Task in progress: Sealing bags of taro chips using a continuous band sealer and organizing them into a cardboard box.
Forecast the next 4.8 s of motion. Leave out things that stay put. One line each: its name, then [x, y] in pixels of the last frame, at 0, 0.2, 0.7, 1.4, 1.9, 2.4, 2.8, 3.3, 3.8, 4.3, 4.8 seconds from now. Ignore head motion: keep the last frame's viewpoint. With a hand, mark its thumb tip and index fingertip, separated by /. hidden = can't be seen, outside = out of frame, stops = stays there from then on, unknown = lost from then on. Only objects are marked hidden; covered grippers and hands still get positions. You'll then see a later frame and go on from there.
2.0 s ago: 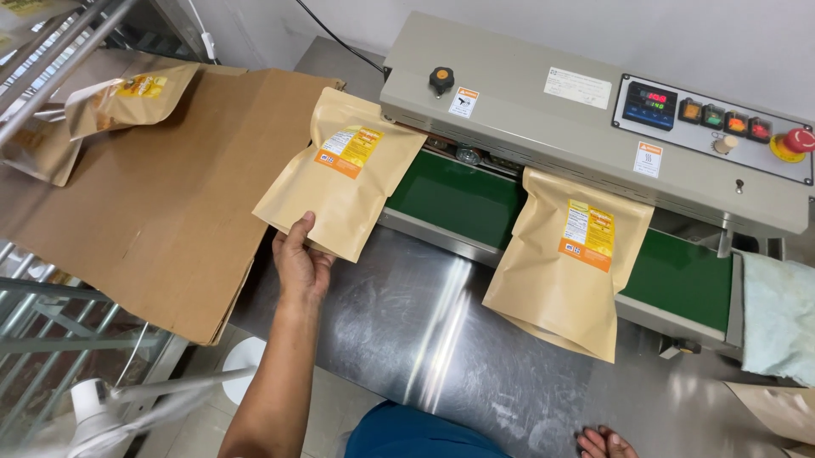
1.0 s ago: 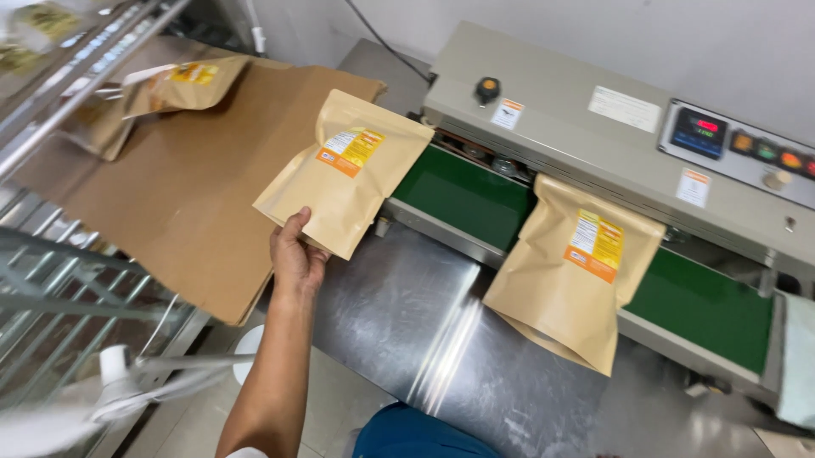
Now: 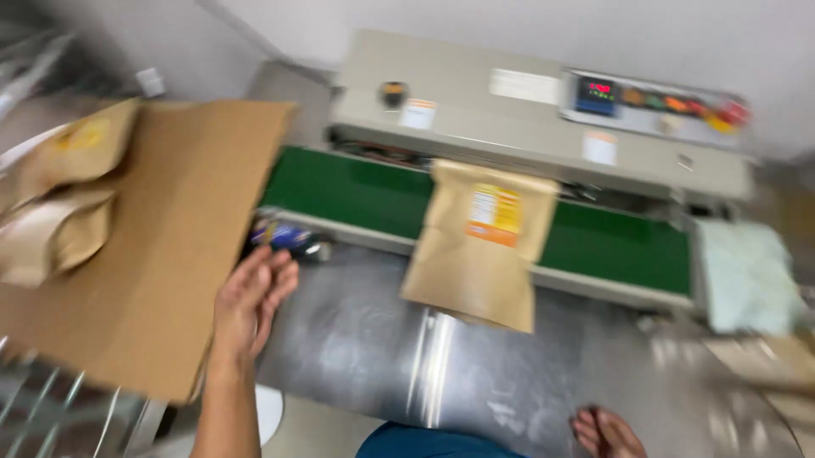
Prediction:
kraft taro chip bag with yellow label: hidden outside outside [684, 431] [568, 404] [643, 344] [646, 298] [641, 285] [639, 282] [633, 277] [633, 272]
left hand: [264, 274]/[268, 253] [370, 349]/[384, 320] [453, 402]/[464, 363] outside/[596, 383] [517, 414]/[534, 410] [599, 342]/[599, 322] [615, 289]/[599, 279] [613, 280]/[590, 279] [602, 281]/[580, 283] [591, 273]/[570, 278] [583, 269]/[563, 274]
right hand: [600, 420]/[591, 413] [603, 430]/[593, 424] outside outside/[769, 431] [720, 412]/[743, 391] [665, 385]/[671, 364] [670, 322]/[676, 311] [658, 301]/[664, 291] [653, 298]/[655, 286] [647, 293]/[648, 281] [634, 283]/[634, 269]

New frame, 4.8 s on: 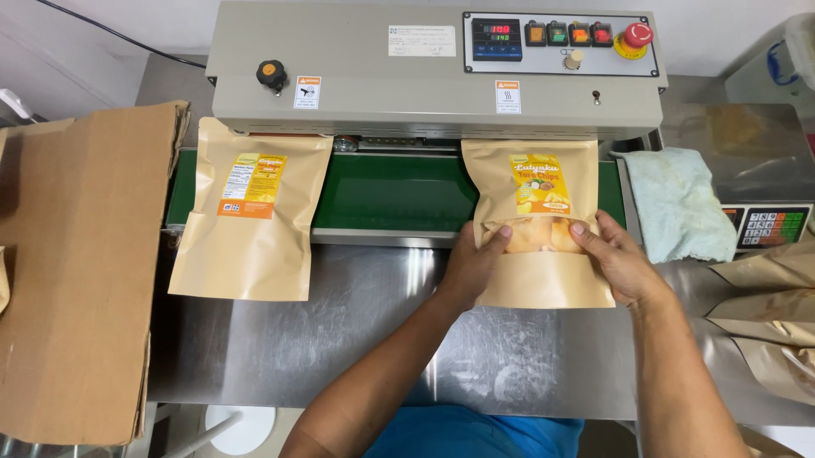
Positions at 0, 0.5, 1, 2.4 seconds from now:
kraft taro chip bag with yellow label: [537, 221] [508, 218] [481, 235] [481, 235]
left hand: [511, 222]/[497, 230] [497, 232]/[481, 238] [425, 308]/[427, 294] outside/[591, 390]
right hand: [568, 226]/[570, 211] [573, 265]/[579, 243] [549, 346]/[539, 327] outside/[747, 447]

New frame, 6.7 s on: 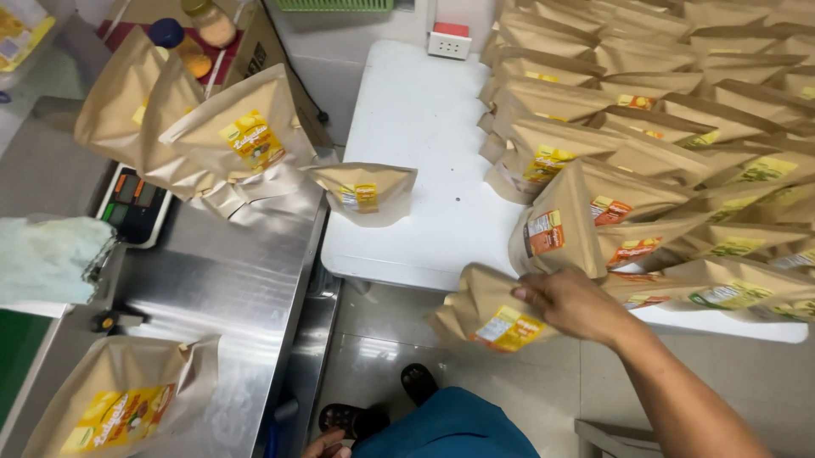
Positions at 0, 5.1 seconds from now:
right hand: [516, 292]/[520, 301] outside

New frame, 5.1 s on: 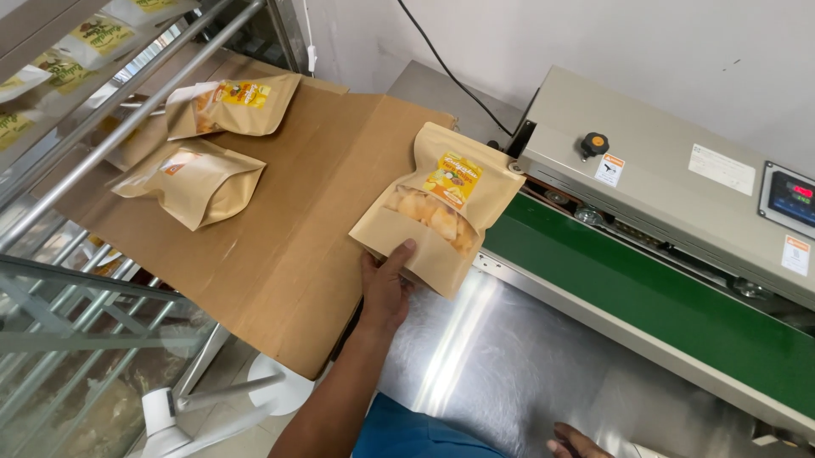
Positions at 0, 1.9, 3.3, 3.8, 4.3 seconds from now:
kraft taro chip bag with yellow label: [194, 182] [180, 188] hidden outside outside
kraft taro chip bag with yellow label: [437, 207] [581, 389] outside hidden hidden
left hand: [412, 244]/[387, 236] [192, 233]/[191, 227] unknown
right hand: [552, 446]/[555, 422] [645, 448]/[644, 431] outside outside outside

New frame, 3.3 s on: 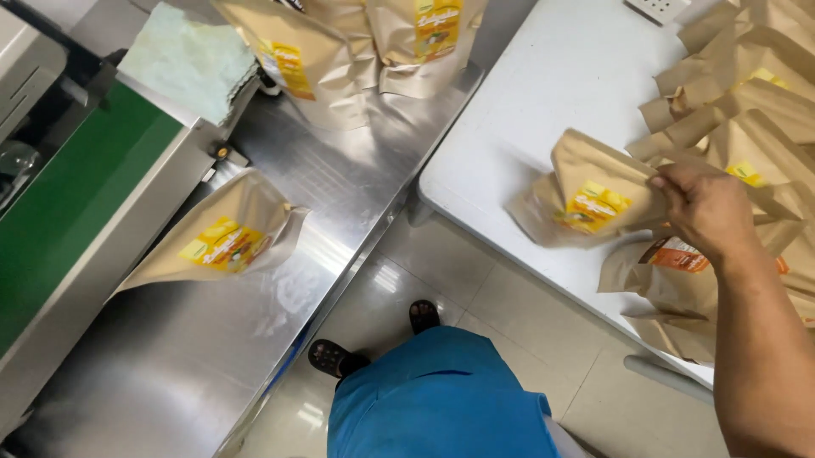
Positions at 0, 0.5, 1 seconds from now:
kraft taro chip bag with yellow label: hidden [377, 232] [642, 276]
kraft taro chip bag with yellow label: [588, 197] [728, 191] [728, 191]
right hand: [659, 181]/[660, 185] [717, 192]/[693, 157] [769, 233]/[750, 221]

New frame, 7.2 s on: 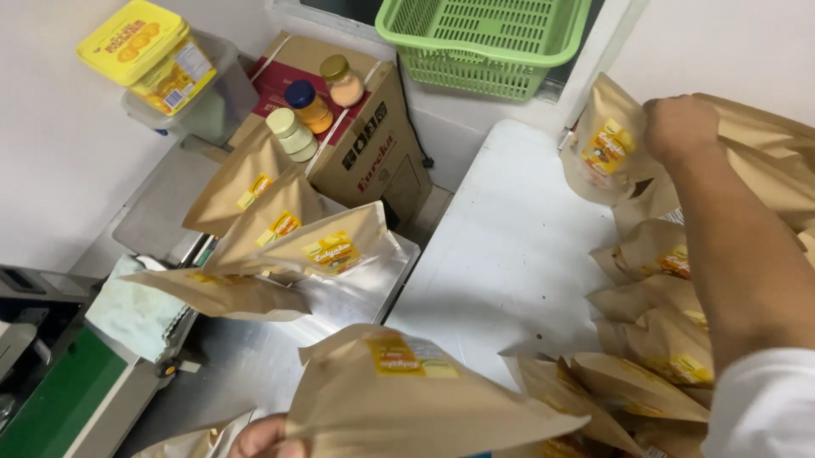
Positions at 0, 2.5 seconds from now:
kraft taro chip bag with yellow label: [606, 142] [612, 127]
kraft taro chip bag with yellow label: [414, 394] [594, 191]
left hand: [251, 441]/[244, 445] outside
right hand: [667, 130]/[654, 124] [633, 163]/[637, 160]

